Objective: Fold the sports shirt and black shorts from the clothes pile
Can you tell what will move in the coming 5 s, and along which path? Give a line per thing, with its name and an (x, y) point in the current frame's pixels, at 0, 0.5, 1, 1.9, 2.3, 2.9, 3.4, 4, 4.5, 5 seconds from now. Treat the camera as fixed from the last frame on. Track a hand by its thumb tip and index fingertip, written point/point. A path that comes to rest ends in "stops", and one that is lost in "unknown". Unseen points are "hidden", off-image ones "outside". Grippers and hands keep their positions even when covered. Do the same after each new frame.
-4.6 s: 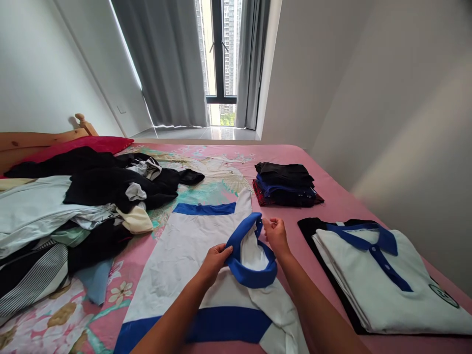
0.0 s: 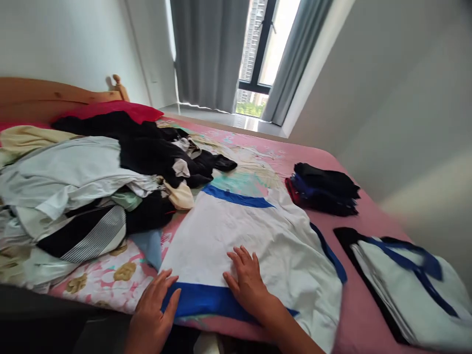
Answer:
white sports shirt with blue side panels: (243, 251) (249, 245) (260, 251) (252, 248) (252, 248) (252, 248) (252, 248) (252, 248) (252, 248) (253, 245)
left hand: (175, 293)/(174, 278) (186, 283)/(183, 263) (187, 286)/(184, 263) outside outside (293, 318)/(297, 296) (200, 282)/(197, 261) (220, 275)/(218, 256) (270, 256)/(271, 241) (268, 255)/(270, 241)
right hand: (228, 274)/(227, 255) outside outside (382, 341)/(369, 348) (352, 266)/(348, 275) (339, 282)/(330, 269) (308, 284)/(307, 269) (305, 284)/(303, 269) unknown

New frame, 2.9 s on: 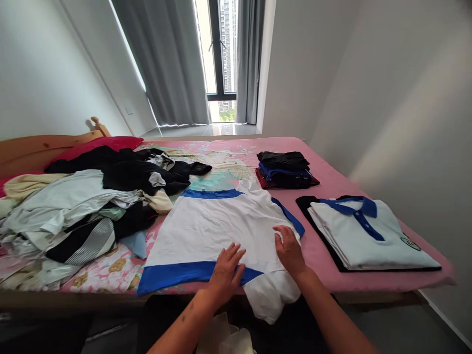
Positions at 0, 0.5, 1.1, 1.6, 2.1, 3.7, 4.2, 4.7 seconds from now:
left hand: (241, 267)/(246, 252) (176, 263)/(174, 249) (193, 255)/(192, 242) (234, 233)/(235, 222) stops
right hand: (279, 236)/(276, 229) (265, 247)/(267, 237) (261, 247)/(262, 237) unknown

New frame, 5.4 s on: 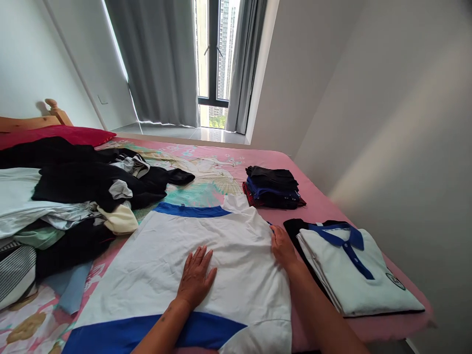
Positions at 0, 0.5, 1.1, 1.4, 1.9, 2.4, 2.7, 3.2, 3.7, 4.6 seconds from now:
white sports shirt with blue side panels: (196, 261) (200, 262) (200, 262) (200, 262) (207, 253) (207, 251) (211, 249) (215, 246) (217, 250) (207, 260)
left hand: (212, 267)/(213, 250) (194, 263)/(191, 247) (193, 238)/(198, 233) (233, 209)/(237, 204) (240, 192)/(240, 191) (237, 190)/(236, 186) (260, 207)/(264, 209) (261, 204)/(263, 207) (265, 208)/(264, 211) (210, 233)/(211, 220)
right hand: (275, 237)/(272, 228) (271, 241)/(274, 231) (270, 241)/(273, 231) (270, 240)/(273, 230) (271, 238)/(274, 226) (271, 237)/(274, 226) (271, 237)/(275, 226) (277, 223)/(273, 214) (276, 223)/(273, 220) (254, 233)/(258, 223)

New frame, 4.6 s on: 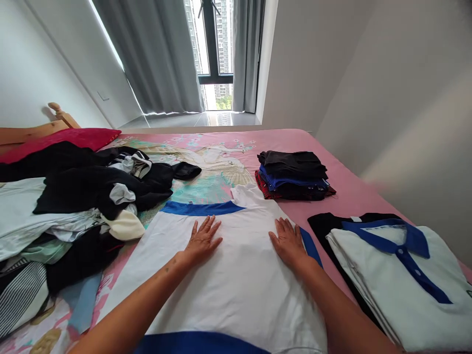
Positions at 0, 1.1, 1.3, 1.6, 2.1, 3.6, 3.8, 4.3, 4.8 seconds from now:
left hand: (218, 237)/(219, 221) (221, 322)/(218, 293) (190, 317)/(188, 290) (203, 303)/(201, 277) (173, 309)/(169, 283) (237, 247)/(241, 232) (246, 251)/(250, 236) (249, 281)/(247, 253) (230, 284)/(226, 258)
right hand: (270, 234)/(273, 221) (324, 287)/(321, 293) (330, 292)/(327, 293) (293, 284)/(296, 265) (290, 288)/(299, 267) (287, 283)/(296, 262) (287, 282)/(296, 262) (289, 282)/(299, 263) (258, 265)/(261, 245)

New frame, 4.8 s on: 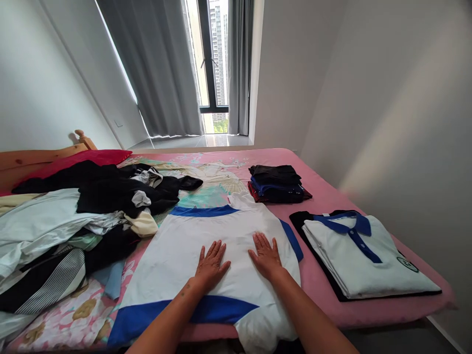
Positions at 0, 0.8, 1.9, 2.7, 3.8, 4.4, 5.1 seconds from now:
white sports shirt with blue side panels: (215, 252) (215, 252) (215, 252) (215, 254) (216, 258) (214, 238) (216, 235)
left hand: (229, 262)/(226, 245) (167, 285)/(163, 268) outside/(128, 335) (123, 348)/(131, 323) (115, 353)/(128, 328) (138, 271)/(141, 268) (142, 267)/(139, 274)
right hand: (251, 248)/(253, 235) (269, 275)/(279, 260) (275, 326)/(276, 301) outside/(284, 346) outside (285, 246)/(281, 248) (283, 265)/(288, 264)

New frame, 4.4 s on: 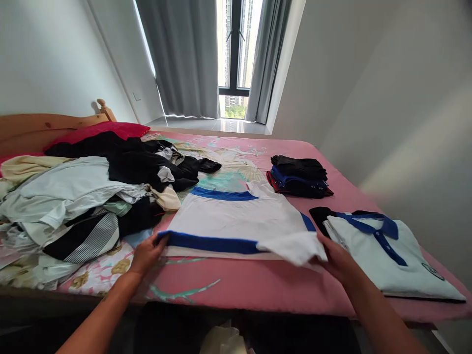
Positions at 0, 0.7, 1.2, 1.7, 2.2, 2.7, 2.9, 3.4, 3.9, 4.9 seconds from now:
white sports shirt with blue side panels: (236, 218) (237, 216) (237, 217) (235, 238) (237, 237) (237, 237) (237, 237) (239, 236) (239, 240) (239, 240)
left hand: (167, 238)/(167, 236) (169, 235)/(166, 241) (173, 239)/(171, 244) (163, 274)/(155, 283) (167, 282)/(167, 272) (205, 295)/(210, 276) (263, 300)/(275, 293) (307, 289)/(313, 272) (306, 303)/(305, 274) (198, 282)/(203, 262)
right hand: (315, 234)/(308, 236) (304, 252)/(308, 252) (302, 248)/(305, 252) (323, 279)/(326, 286) (337, 293)/(333, 285) (349, 307)/(346, 293) (338, 298)/(334, 285) (337, 286)/(339, 299) (307, 284)/(302, 267) (297, 288)/(294, 272)

